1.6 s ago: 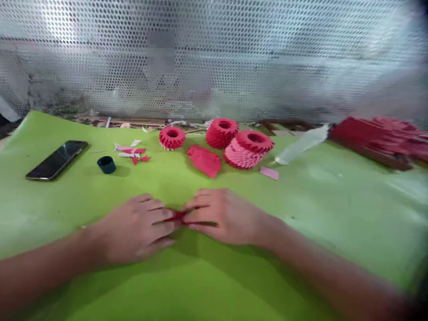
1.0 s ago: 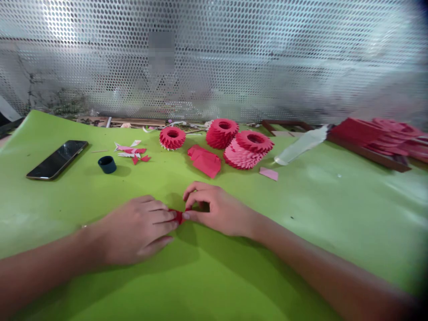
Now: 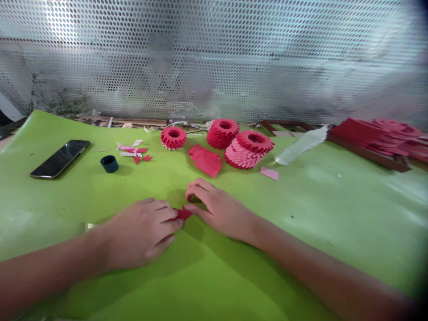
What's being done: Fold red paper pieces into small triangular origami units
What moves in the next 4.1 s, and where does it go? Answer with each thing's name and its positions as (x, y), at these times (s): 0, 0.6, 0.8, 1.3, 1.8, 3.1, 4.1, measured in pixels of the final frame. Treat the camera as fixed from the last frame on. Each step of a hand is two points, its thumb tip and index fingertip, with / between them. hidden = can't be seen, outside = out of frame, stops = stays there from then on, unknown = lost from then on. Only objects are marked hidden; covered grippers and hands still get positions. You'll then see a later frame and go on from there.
small folded red paper piece: (183, 214) (183, 190) (176, 201) (180, 213) (181, 218) (181, 227) (177, 204)
left hand: (173, 234)/(182, 228) (176, 213)/(171, 224) (179, 208)/(174, 221) (179, 210)/(173, 224) (177, 207)/(170, 226) (176, 216)/(174, 232) (174, 203)/(170, 217)
right hand: (186, 204)/(189, 203) (185, 201)/(192, 203) (177, 222)/(185, 221) (188, 206)/(180, 206) (189, 222)/(177, 210) (184, 220)/(187, 230) (189, 210)/(183, 213)

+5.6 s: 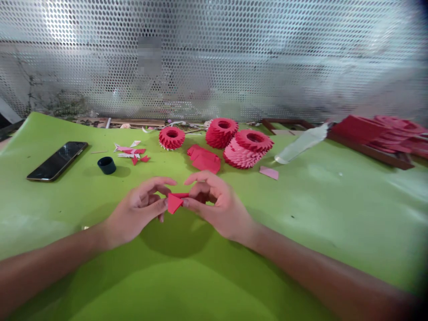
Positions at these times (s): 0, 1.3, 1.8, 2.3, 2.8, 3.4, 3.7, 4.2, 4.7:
small folded red paper piece: (175, 202) (177, 204) (175, 204) (178, 206) (180, 205) (178, 207) (181, 210) (181, 211) (179, 220)
left hand: (171, 200)/(175, 193) (171, 217)/(167, 222) (161, 207)/(159, 215) (164, 206)/(163, 217) (173, 209)/(170, 228) (175, 214)/(171, 231) (177, 216)/(172, 235) (179, 216)/(169, 233) (171, 218)/(175, 220)
right hand: (179, 202)/(183, 186) (180, 200)/(188, 219) (175, 209)/(181, 222) (173, 213)/(181, 226) (180, 205)/(183, 217) (176, 210)/(179, 219) (177, 211)/(185, 224) (177, 215)/(186, 227) (175, 216)/(181, 227)

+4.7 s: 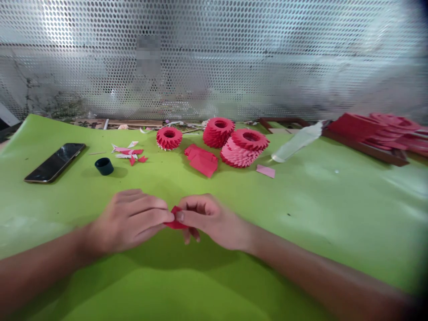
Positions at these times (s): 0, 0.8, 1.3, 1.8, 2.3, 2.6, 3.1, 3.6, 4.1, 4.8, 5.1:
small folded red paper piece: (175, 218) (174, 210) (173, 212) (172, 206) (172, 208) (173, 211) (172, 213) (169, 203) (171, 204) (175, 214) (178, 214)
left hand: (167, 216)/(171, 219) (166, 209)/(161, 221) (167, 211)/(164, 225) (165, 207)/(169, 207) (165, 208)/(170, 212) (166, 207)/(179, 207) (168, 211)/(172, 218) (171, 206)/(166, 221) (171, 205)/(162, 224) (176, 222)/(165, 226) (172, 219)/(173, 221)
right hand: (170, 215)/(177, 225) (181, 195)/(182, 219) (172, 207)/(181, 220) (176, 200)/(181, 215) (173, 209)/(173, 212) (173, 202)/(179, 213) (171, 208)/(177, 214) (174, 198)/(177, 210) (167, 212)/(182, 221) (170, 218)/(178, 224) (170, 214)/(179, 223)

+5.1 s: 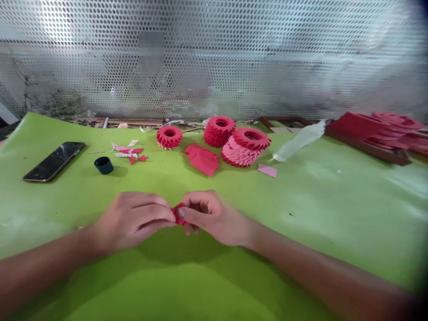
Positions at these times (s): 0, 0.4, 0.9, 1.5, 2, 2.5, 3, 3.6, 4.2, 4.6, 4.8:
small folded red paper piece: (179, 214) (178, 207) (178, 205) (172, 209) (171, 205) (171, 200) (170, 203) (176, 204) (175, 209) stops
left hand: (172, 219)/(174, 222) (169, 209)/(171, 211) (172, 209)/(167, 224) (173, 209)/(168, 224) (170, 202)/(166, 219) (170, 204)/(167, 216) (171, 206)/(164, 221) (169, 208)/(169, 213) (172, 210)/(171, 214) (171, 211)/(172, 216) (171, 212)/(172, 218)
right hand: (170, 215)/(180, 223) (174, 215)/(182, 222) (174, 212)/(179, 220) (171, 212)/(177, 222) (175, 212)/(173, 213) (175, 199)/(180, 194) (171, 210)/(176, 216) (176, 209)/(173, 198) (174, 204)/(177, 212) (176, 203)/(181, 213) (178, 203)/(178, 204)

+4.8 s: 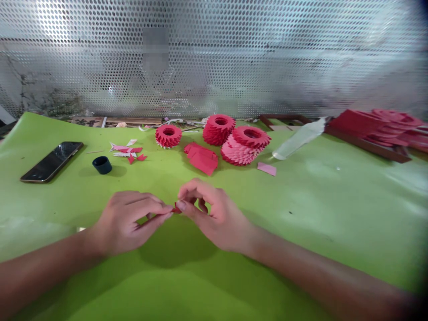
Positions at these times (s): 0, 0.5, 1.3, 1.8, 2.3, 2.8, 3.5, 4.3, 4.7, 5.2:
small folded red paper piece: (176, 210) (173, 209) (177, 219) (175, 208) (173, 208) (173, 206) (149, 180) (140, 164) stops
red paper rectangle: hidden hidden hidden hidden hidden hidden hidden (200, 162) (186, 207) (177, 207)
red paper rectangle: hidden hidden hidden hidden hidden hidden hidden (199, 159) (179, 182) (178, 181)
left hand: (170, 211)/(171, 217) (167, 210)/(168, 217) (170, 216)/(173, 223) (168, 209)/(174, 213) (165, 202)/(168, 210) (167, 205)/(168, 214) (132, 164)/(147, 164) (146, 176)/(155, 180) (169, 214)/(178, 207) (168, 203)/(171, 205)
right hand: (178, 202)/(177, 203) (176, 212)/(174, 211) (178, 217)/(174, 216) (175, 212)/(173, 210) (175, 211)/(175, 211) (177, 207)/(182, 212) (197, 172)/(204, 158) (210, 159)/(208, 166) (186, 184)/(186, 199) (180, 201)/(176, 206)

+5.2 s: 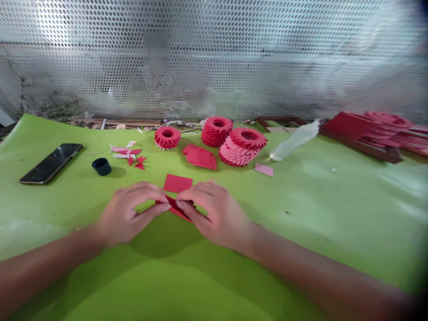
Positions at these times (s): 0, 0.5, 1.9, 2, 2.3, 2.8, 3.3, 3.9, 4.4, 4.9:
red paper rectangle: (175, 208) (172, 202) (172, 201) (171, 201) (171, 200) (174, 201) (181, 188) (173, 195) stops
left hand: (167, 204)/(169, 206) (164, 199)/(165, 191) (165, 198)/(170, 197) (165, 197)/(169, 197) (163, 196)/(167, 197) (173, 208)/(170, 185) (160, 190)/(156, 176) (168, 200)/(168, 208) (167, 194)/(164, 207) (166, 193)/(165, 205)
right hand: (179, 202)/(175, 207) (180, 199)/(172, 199) (179, 199)/(170, 197) (178, 197)/(169, 196) (177, 196)/(170, 195) (171, 208)/(178, 216) (177, 193)/(182, 205) (171, 202)/(177, 210) (170, 199)/(179, 211) (169, 205)/(179, 213)

